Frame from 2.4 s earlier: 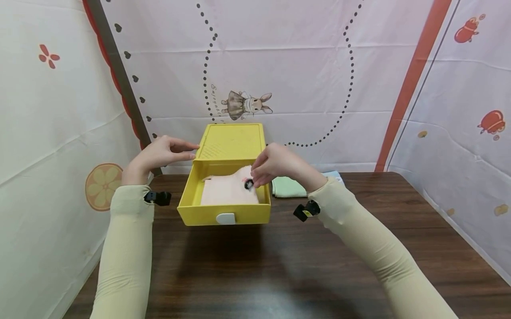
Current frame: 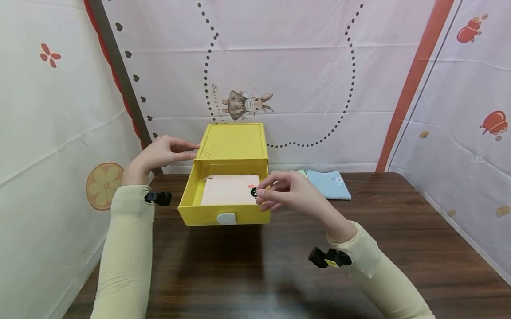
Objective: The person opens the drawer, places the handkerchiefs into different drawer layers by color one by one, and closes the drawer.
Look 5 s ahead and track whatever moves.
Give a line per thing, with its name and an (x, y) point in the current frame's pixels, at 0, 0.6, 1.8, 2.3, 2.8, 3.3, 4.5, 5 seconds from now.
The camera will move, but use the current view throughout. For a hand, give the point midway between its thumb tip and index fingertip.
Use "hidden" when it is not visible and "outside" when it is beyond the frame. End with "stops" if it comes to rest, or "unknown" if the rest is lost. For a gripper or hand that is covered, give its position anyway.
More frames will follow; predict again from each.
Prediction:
yellow drawer with white handle: (227, 197) (227, 197) (227, 197) (227, 196) (229, 192) (229, 187) (230, 179) (230, 177)
right hand: (255, 195) (248, 214) (230, 233) (229, 231) (230, 224) (230, 216) (233, 200) (232, 195)

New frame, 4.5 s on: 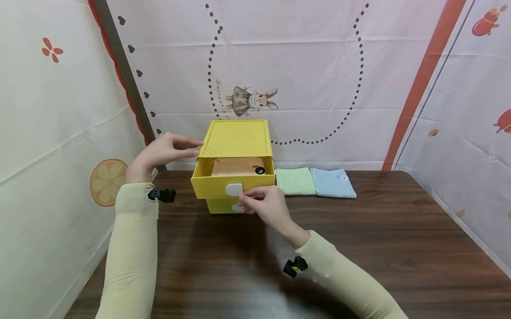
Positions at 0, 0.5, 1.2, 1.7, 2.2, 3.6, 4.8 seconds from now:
yellow drawer with white handle: (234, 177) (233, 176) (234, 172) (235, 171) stops
right hand: (236, 199) (236, 194) (236, 186) (236, 183) (236, 179) (238, 179) (239, 194)

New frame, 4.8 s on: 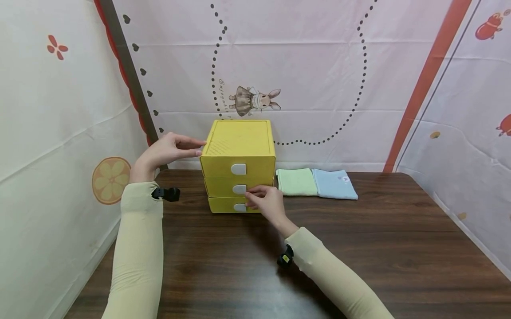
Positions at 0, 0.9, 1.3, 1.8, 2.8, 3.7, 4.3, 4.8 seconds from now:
yellow drawer with white handle: (238, 187) (239, 187) (238, 189) (238, 192) (237, 197) (237, 201) (237, 203) (236, 206)
right hand: (242, 194) (240, 195) (240, 198) (239, 205) (238, 215) (238, 224) (238, 228) (237, 234)

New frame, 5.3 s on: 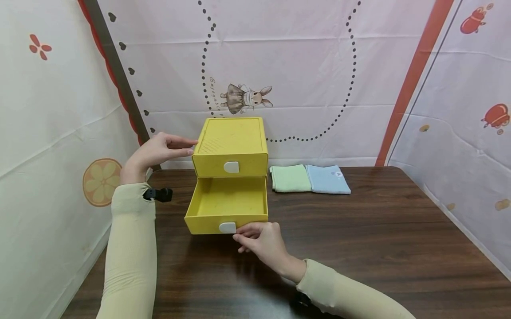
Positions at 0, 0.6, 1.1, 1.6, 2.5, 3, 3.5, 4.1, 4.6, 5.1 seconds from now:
right hand: (230, 237) (230, 241) (230, 243) (231, 247) (234, 250) (242, 256) (260, 258) (285, 231) (294, 216) (303, 204)

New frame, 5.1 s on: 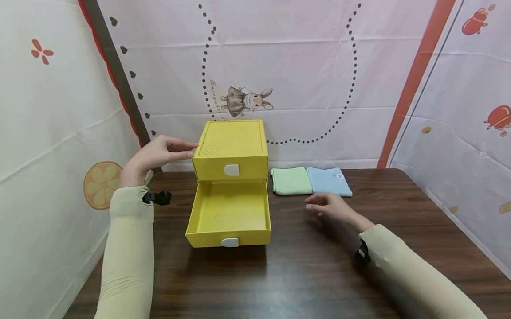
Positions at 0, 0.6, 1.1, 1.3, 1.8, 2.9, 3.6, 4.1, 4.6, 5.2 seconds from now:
right hand: (304, 206) (316, 195) (328, 184) (332, 182) (340, 180) (345, 182) (341, 180) (343, 178) unknown

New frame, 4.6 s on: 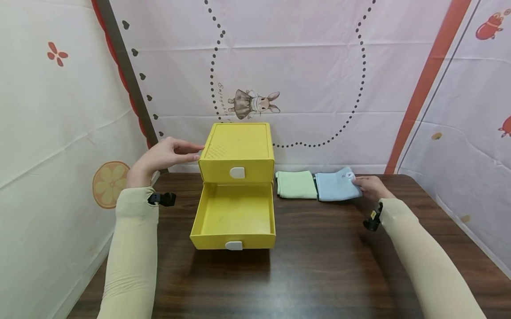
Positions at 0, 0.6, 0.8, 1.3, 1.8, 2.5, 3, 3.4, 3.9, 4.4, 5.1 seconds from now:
light blue handkerchief: (339, 185) (343, 184) (344, 184) (348, 183) (351, 183) (351, 187) (347, 190) (343, 192) (334, 194) (324, 193) (308, 193)

